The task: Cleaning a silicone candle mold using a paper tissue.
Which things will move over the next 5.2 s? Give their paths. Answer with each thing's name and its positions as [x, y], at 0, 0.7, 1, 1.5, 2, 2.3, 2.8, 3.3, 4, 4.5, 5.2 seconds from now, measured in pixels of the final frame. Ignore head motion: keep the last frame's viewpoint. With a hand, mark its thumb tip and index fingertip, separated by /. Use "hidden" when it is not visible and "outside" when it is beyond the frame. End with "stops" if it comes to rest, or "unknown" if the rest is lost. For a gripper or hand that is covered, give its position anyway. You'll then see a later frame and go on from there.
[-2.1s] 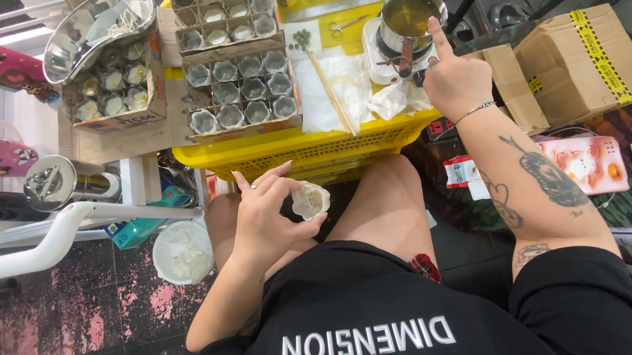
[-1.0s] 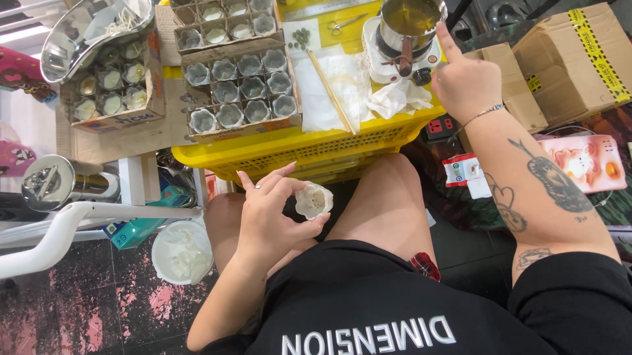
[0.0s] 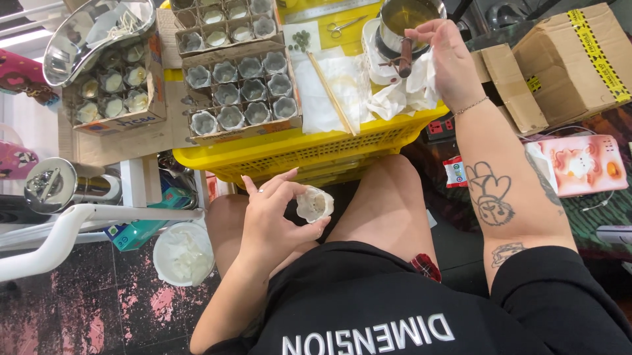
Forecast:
translucent flower-shaped candle mold: [315, 204] [314, 204] [314, 203] [316, 195] [310, 192] [318, 195] [315, 189] [306, 193] [332, 200] [352, 197] [364, 206]
crumpled white paper tissue: [423, 79] [452, 63] [433, 88] [433, 139] [416, 258] [396, 266] [369, 268] [429, 237] [396, 225] [351, 169] [370, 177]
left hand: [324, 221]/[306, 196] [323, 220]/[304, 195] [324, 219]/[304, 195] [320, 215]/[308, 175] [292, 210]/[311, 169] [313, 219]/[311, 173] [324, 212]/[305, 167] [305, 219]/[296, 166] [341, 211]/[322, 182] [362, 212]/[347, 178] [370, 223]/[359, 187]
right hand: [446, 28]/[421, 30] [496, 17]/[457, 28] [448, 58]/[446, 22] [467, 98]/[453, 81] [418, 215]/[375, 163] [400, 242]/[370, 160] [362, 272]/[376, 177] [436, 183]/[373, 156] [411, 197]/[399, 161] [387, 166]/[346, 153] [391, 175]/[343, 195]

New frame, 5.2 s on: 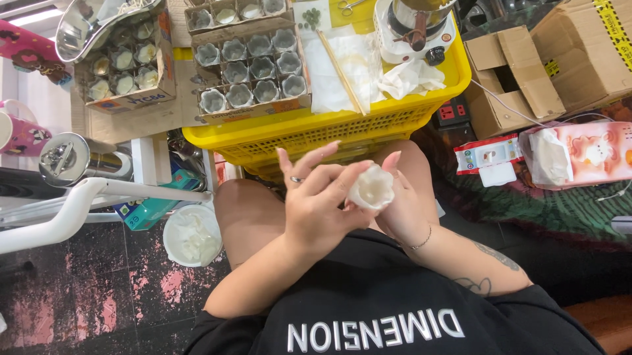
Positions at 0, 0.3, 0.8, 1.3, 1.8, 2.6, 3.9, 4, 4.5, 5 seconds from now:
translucent flower-shaped candle mold: [372, 187] [357, 186] [372, 188] [357, 177] [352, 170] [198, 71] hidden hidden hidden hidden
crumpled white paper tissue: [380, 159] [387, 163] [380, 180] [373, 196] [368, 169] [401, 156] [404, 149] stops
left hand: [378, 204]/[367, 167] [365, 207]/[352, 166] [374, 203]/[369, 167] [364, 194]/[349, 156] [351, 190]/[343, 152] [213, 80]/[186, 64] [215, 63]/[189, 52] [215, 63]/[185, 49] [219, 66]/[185, 46] [223, 68]/[190, 48]
right hand: [401, 157]/[352, 179] [408, 134]/[369, 143] [372, 158]/[347, 167] [384, 166]/[358, 166] [380, 152]/[353, 145] [417, 137]/[390, 135] [420, 130]/[393, 130] [420, 129]/[395, 130] stops

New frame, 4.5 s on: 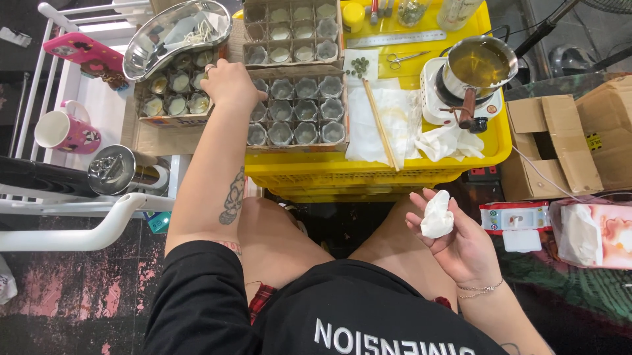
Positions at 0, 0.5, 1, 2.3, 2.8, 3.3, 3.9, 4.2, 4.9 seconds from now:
translucent flower-shaped candle mold: [260, 87] [263, 88] [258, 76] [360, 268] [348, 283] [355, 277] [352, 259] [351, 251] [354, 254]
crumpled white paper tissue: [436, 215] [438, 219] [438, 220] [398, 259] [415, 347] [410, 352] [396, 343] [382, 348] [360, 320]
left hand: [264, 99]/[236, 77] [268, 100]/[240, 78] [262, 86]/[241, 76] [364, 270]/[354, 232] [354, 273]/[340, 254] [358, 263]/[346, 245] [355, 253]/[343, 228] [356, 251]/[344, 223] [360, 253]/[345, 225]
right hand: [455, 200]/[428, 193] [458, 204]/[431, 196] [455, 205]/[428, 198] [410, 231]/[369, 221] [425, 305]/[403, 333] [421, 316]/[395, 339] [402, 313]/[379, 330] [385, 323]/[361, 331] [362, 309]/[360, 296]

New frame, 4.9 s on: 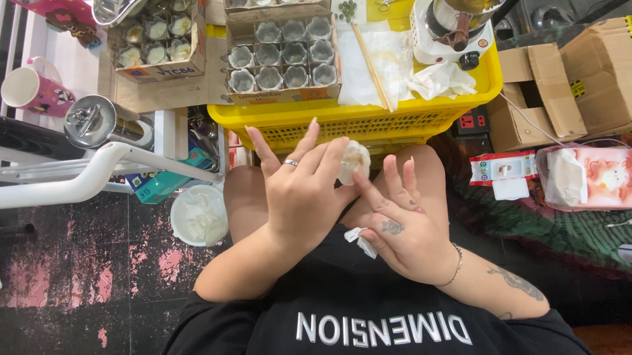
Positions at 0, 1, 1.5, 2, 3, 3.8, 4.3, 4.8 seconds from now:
translucent flower-shaped candle mold: [353, 162] [355, 169] [342, 150] [345, 146] [342, 149] [375, 149] [364, 142] [363, 143]
crumpled white paper tissue: [360, 242] [505, 162] [502, 47] [492, 57] [481, 48] [467, 205] [428, 254] [394, 254]
left hand: [358, 173]/[341, 140] [370, 193]/[356, 151] [357, 170]/[341, 135] [359, 165]/[342, 128] [358, 168]/[343, 131] [388, 154]/[374, 116] [377, 151]/[352, 114] [369, 138]/[354, 114]
right hand: [362, 229]/[359, 220] [537, 122]/[513, 150] [524, 14]/[491, 31] [507, 26]/[482, 29] [480, 58]/[487, 60] [479, 171]/[452, 198] [425, 220]/[413, 255] [386, 235]/[375, 253]

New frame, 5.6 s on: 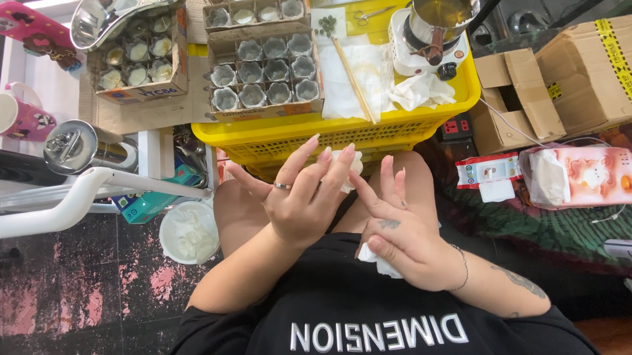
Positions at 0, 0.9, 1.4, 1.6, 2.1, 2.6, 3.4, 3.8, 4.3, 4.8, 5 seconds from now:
translucent flower-shaped candle mold: [348, 169] [317, 178] [293, 175] [292, 177] [327, 177] [356, 177] [366, 175] [376, 194] [364, 193] stops
crumpled white paper tissue: [378, 260] hidden hidden hidden [492, 181] [365, 258] [369, 263] [417, 277] [505, 158] [464, 80] [452, 86]
left hand: [342, 164]/[349, 150] [324, 188]/[308, 156] [309, 182]/[283, 157] [309, 182]/[282, 157] [344, 186]/[319, 151] [374, 189]/[340, 142] [371, 181]/[352, 145] [371, 185]/[369, 165] [378, 210]/[362, 167] [372, 211]/[355, 174] [376, 210]/[359, 173]
right hand: [370, 239]/[364, 251] [451, 73]/[462, 77] [457, 83]/[469, 85] [461, 87]/[471, 92] [489, 146]/[474, 184] [370, 255]/[381, 237] [373, 252]/[383, 243] [426, 250]/[436, 255] [531, 113]/[505, 152] [478, 47]/[458, 35] [461, 56]/[445, 42]

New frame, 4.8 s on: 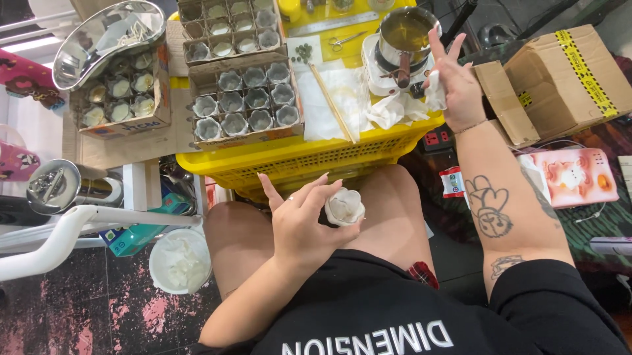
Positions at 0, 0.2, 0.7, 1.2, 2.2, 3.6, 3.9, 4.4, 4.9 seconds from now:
translucent flower-shaped candle mold: [345, 207] [347, 206] [350, 208] [347, 207] [357, 233] [348, 221] [344, 215] [347, 220] [348, 222]
crumpled white paper tissue: [434, 91] [425, 96] [417, 105] [414, 106] [397, 222] [372, 217] [381, 209] [374, 213] [374, 206]
left hand: [357, 220]/[338, 186] [360, 219]/[341, 185] [361, 221]/[345, 186] [357, 220]/[342, 184] [367, 239]/[360, 208] [367, 241]/[351, 197] [360, 241]/[341, 190] [355, 234]/[342, 196] [357, 241]/[348, 200]
right hand: [444, 61]/[425, 50] [430, 69]/[414, 57] [417, 86]/[417, 96] [424, 94]/[434, 97] [426, 211]/[409, 190] [395, 216]/[346, 197] [398, 186]/[370, 198] [386, 223]/[342, 186] [385, 211]/[353, 199]

